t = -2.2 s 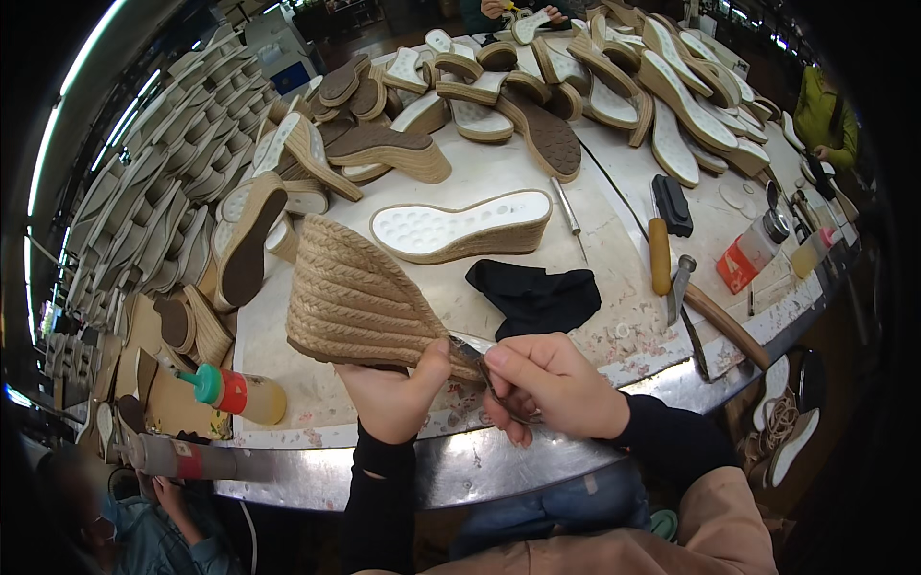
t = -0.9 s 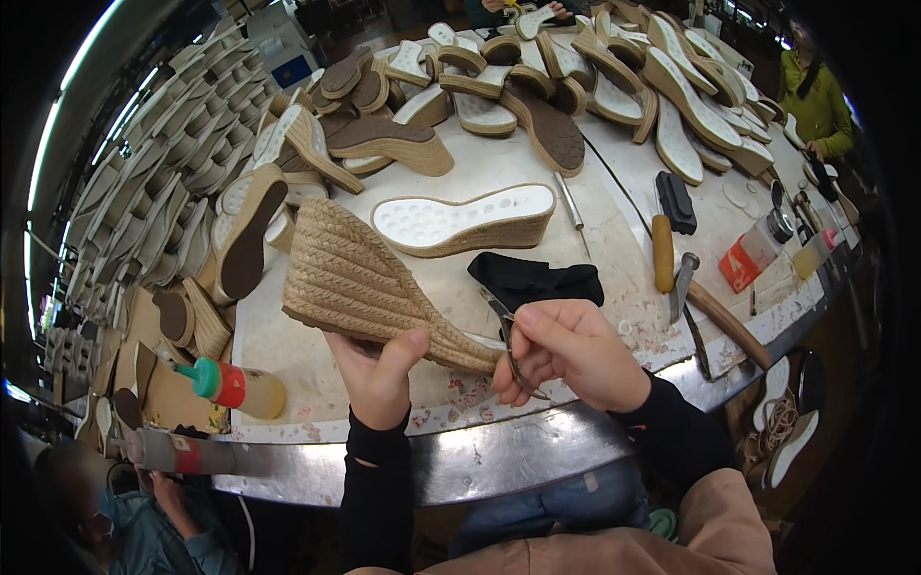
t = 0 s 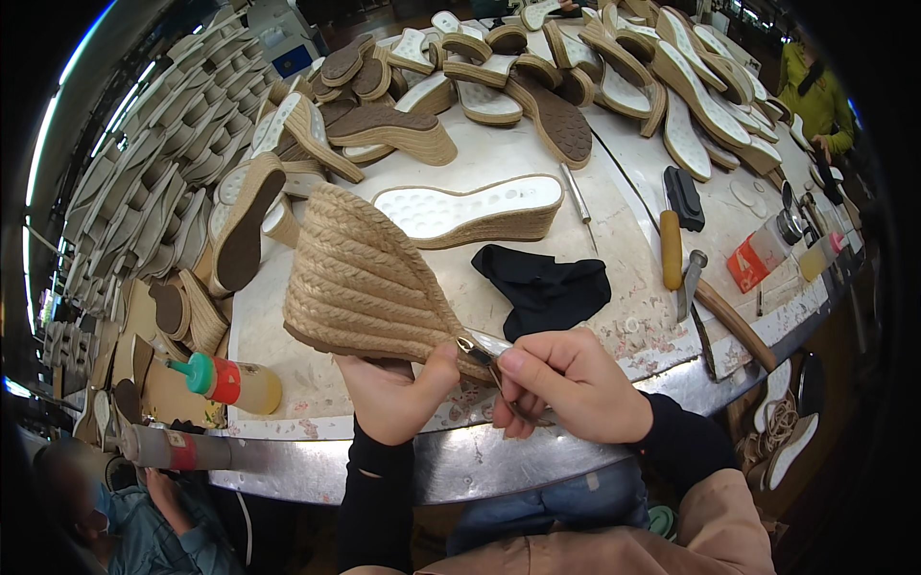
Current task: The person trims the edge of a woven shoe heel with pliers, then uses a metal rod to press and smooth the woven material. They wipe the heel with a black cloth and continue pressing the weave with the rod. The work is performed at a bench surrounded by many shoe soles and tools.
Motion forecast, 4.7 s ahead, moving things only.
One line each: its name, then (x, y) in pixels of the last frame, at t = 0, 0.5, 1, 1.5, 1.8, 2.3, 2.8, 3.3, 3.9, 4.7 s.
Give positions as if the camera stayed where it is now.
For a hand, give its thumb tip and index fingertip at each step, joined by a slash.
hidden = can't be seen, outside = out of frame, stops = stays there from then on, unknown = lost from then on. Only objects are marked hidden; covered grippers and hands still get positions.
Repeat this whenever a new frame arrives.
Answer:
woven jute wedge sole: (371, 287) (371, 285) (372, 288) (375, 285) (373, 284) (372, 283) (373, 285) (379, 286) (407, 285) (431, 293)
small metal cutting pliers: (492, 368) (505, 361) (493, 369) (494, 369) (496, 368) (511, 350) (504, 363) (504, 355) (527, 312) (531, 310)
left hand: (444, 348)/(394, 277) (431, 341)/(375, 274) (442, 345)/(381, 274) (437, 340)/(377, 273) (434, 336)/(372, 272) (436, 339)/(375, 269) (441, 344)/(385, 271) (449, 350)/(391, 272) (424, 331)/(368, 239) (438, 330)/(386, 251)
right hand: (507, 352)/(509, 404) (512, 344)/(520, 393) (502, 354)/(506, 403) (500, 349)/(515, 398) (501, 349)/(516, 397) (523, 336)/(524, 388) (512, 357)/(520, 398) (511, 358)/(532, 390) (490, 377)/(533, 350) (537, 312)/(549, 342)

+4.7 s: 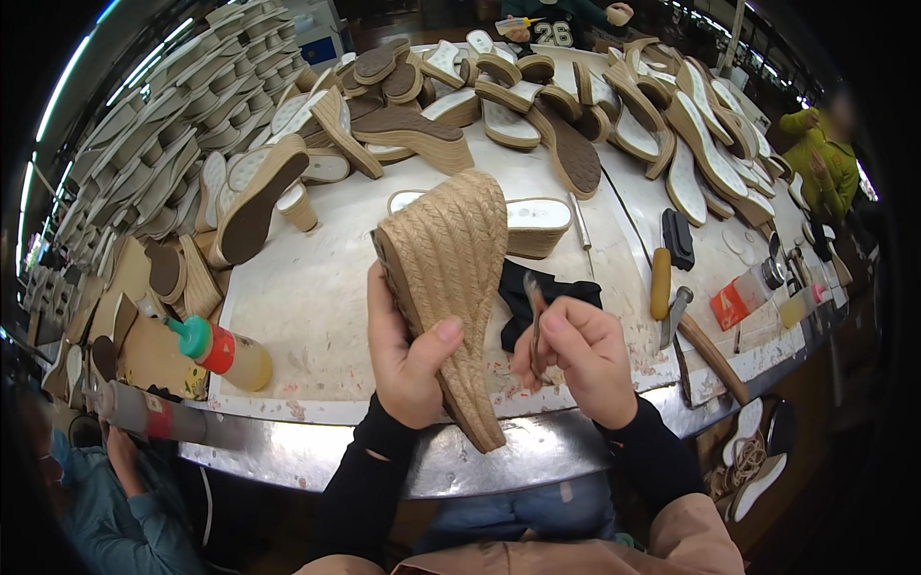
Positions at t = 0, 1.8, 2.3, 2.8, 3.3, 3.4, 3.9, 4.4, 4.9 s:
woven jute wedge sole: (449, 287) (443, 284) (434, 277) (438, 277) (371, 278) (359, 281) (325, 303) (352, 297) (379, 300)
small metal cutting pliers: (537, 316) (492, 391) (500, 391) (490, 390) (493, 367) (491, 372) (501, 278) (613, 230) (621, 238)
left hand: (454, 321)/(410, 244) (446, 342)/(399, 252) (440, 329)/(392, 240) (442, 333)/(395, 242) (379, 320)/(325, 250) (368, 319)/(322, 254) (306, 330)/(303, 271) (327, 332)/(338, 268) (384, 343)/(355, 267)
right hand: (543, 318)/(549, 347) (500, 395)/(519, 425) (509, 384)/(514, 418) (500, 386)/(507, 423) (516, 356)/(516, 402) (509, 358)/(510, 405) (520, 276)/(509, 320) (610, 225)/(625, 237) (472, 369)/(479, 312)

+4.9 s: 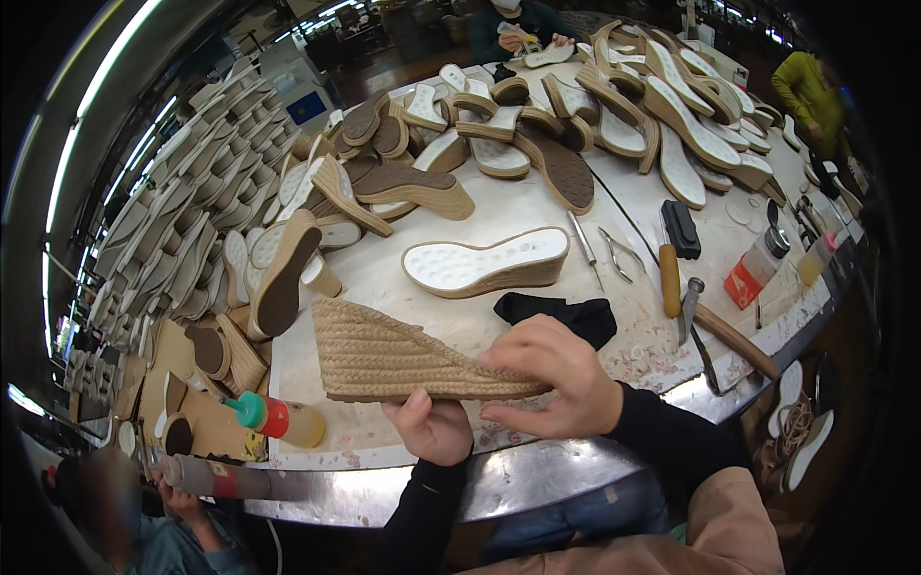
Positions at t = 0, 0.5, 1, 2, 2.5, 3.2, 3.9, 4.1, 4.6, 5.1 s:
woven jute wedge sole: (403, 359) (429, 351) (449, 363) (466, 363) (508, 394) (503, 384) (505, 381) stops
metal rod with pointed tip: (584, 243) (584, 243) (584, 243) (584, 243) (584, 243) (584, 243) (587, 242) (651, 193) (615, 382) (608, 404)
left hand: (414, 395)/(380, 331) (447, 372)/(406, 317) (486, 385)/(402, 324) (477, 407)/(426, 327) (508, 407)/(496, 352) (499, 379)/(491, 357) (489, 373)/(489, 361) (491, 371)/(493, 359) (496, 373)/(502, 351) (504, 385)/(506, 349)
right hand: (494, 404)/(488, 357) (513, 369)/(518, 309) (541, 356)/(546, 304) (556, 353)/(557, 296) (546, 348)/(529, 313) (582, 270)/(581, 260) (597, 273)/(601, 251) (604, 244)/(609, 217) (529, 376)/(541, 372) (524, 383)/(538, 380)

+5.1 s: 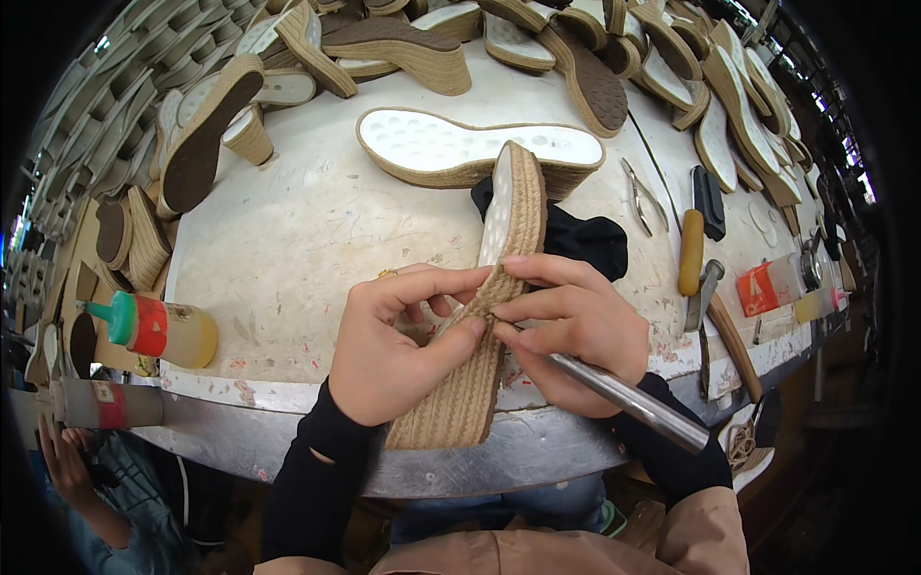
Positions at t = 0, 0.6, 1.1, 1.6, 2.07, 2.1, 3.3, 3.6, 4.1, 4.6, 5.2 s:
metal rod with pointed tip: (616, 392) (622, 390) (613, 397) (623, 387) (600, 419) (595, 422) (611, 416) (607, 416) (615, 399) (599, 416) (609, 401)
left hand: (472, 327)/(486, 274) (473, 320)/(485, 276) (472, 315)/(483, 279) (469, 308)/(479, 277) stops

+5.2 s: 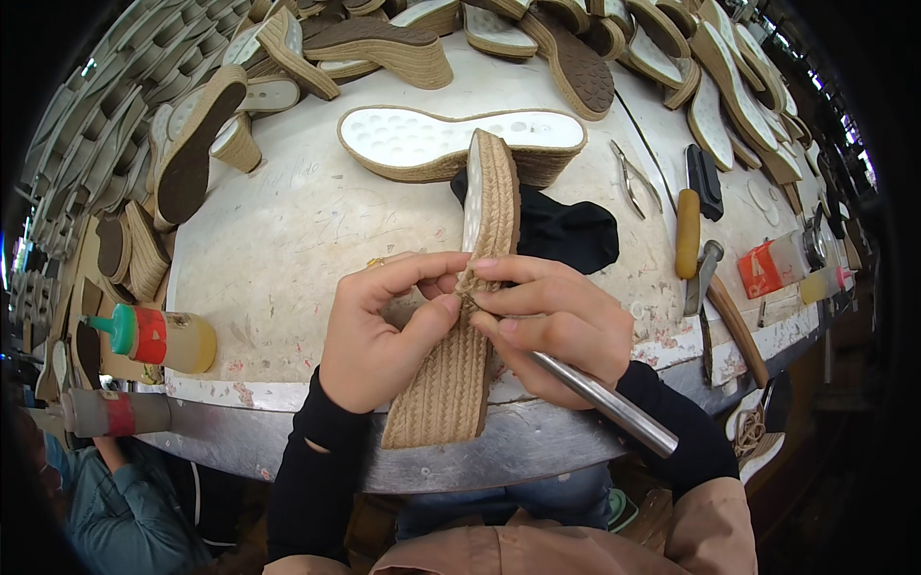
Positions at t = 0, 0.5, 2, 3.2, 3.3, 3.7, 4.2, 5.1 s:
small metal cutting pliers: (632, 177) (632, 177) (632, 177) (632, 177) (632, 177) (632, 177) (632, 177) (581, 236)
metal rod with pointed tip: (593, 394) (607, 377) (649, 270) (629, 267) (629, 266) (634, 282) (675, 136) (585, 189)
left hand: (451, 303)/(465, 265) (454, 289)/(455, 262) (425, 274)/(420, 266) (454, 301)/(453, 288) (452, 297)/(451, 288) (455, 294)/(450, 284) (466, 288)/(460, 271) (465, 296)/(460, 262)
right hand: (483, 321)/(520, 330) (493, 310)/(523, 317) (519, 273)/(560, 247) (494, 281)/(531, 270) (496, 281)/(532, 273) (500, 280)/(540, 278) (625, 172)/(638, 168) (594, 230)/(590, 248)

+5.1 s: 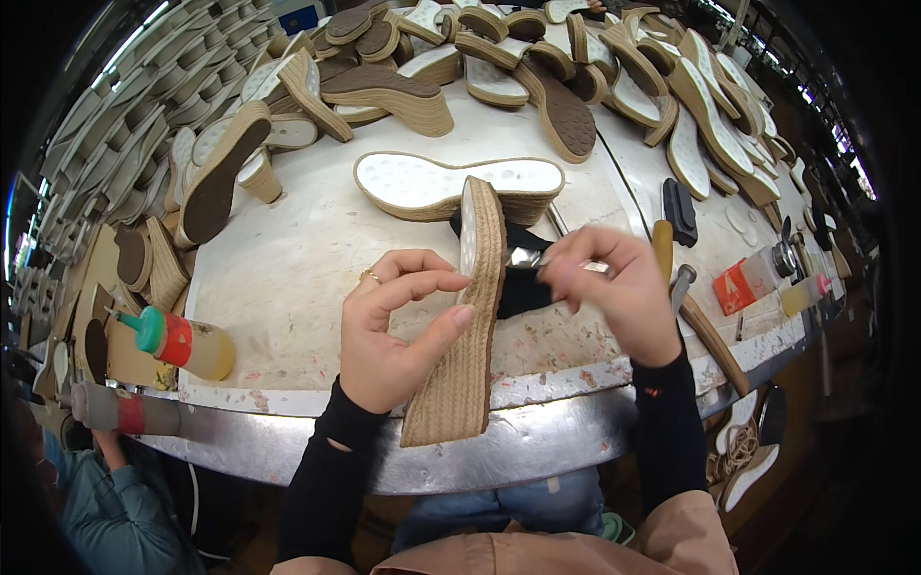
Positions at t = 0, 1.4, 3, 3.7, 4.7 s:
small metal cutting pliers: (554, 263) (538, 314) (526, 318) (608, 224) (592, 205)
left hand: (460, 315)/(456, 286) (405, 279)/(412, 277) (460, 332)/(448, 313) (451, 317)/(446, 293) (452, 314)/(442, 303)
right hand: (566, 258)/(565, 274) (535, 312)/(539, 340) (525, 305)/(539, 349) (602, 219)/(612, 213) (566, 237)/(570, 228)

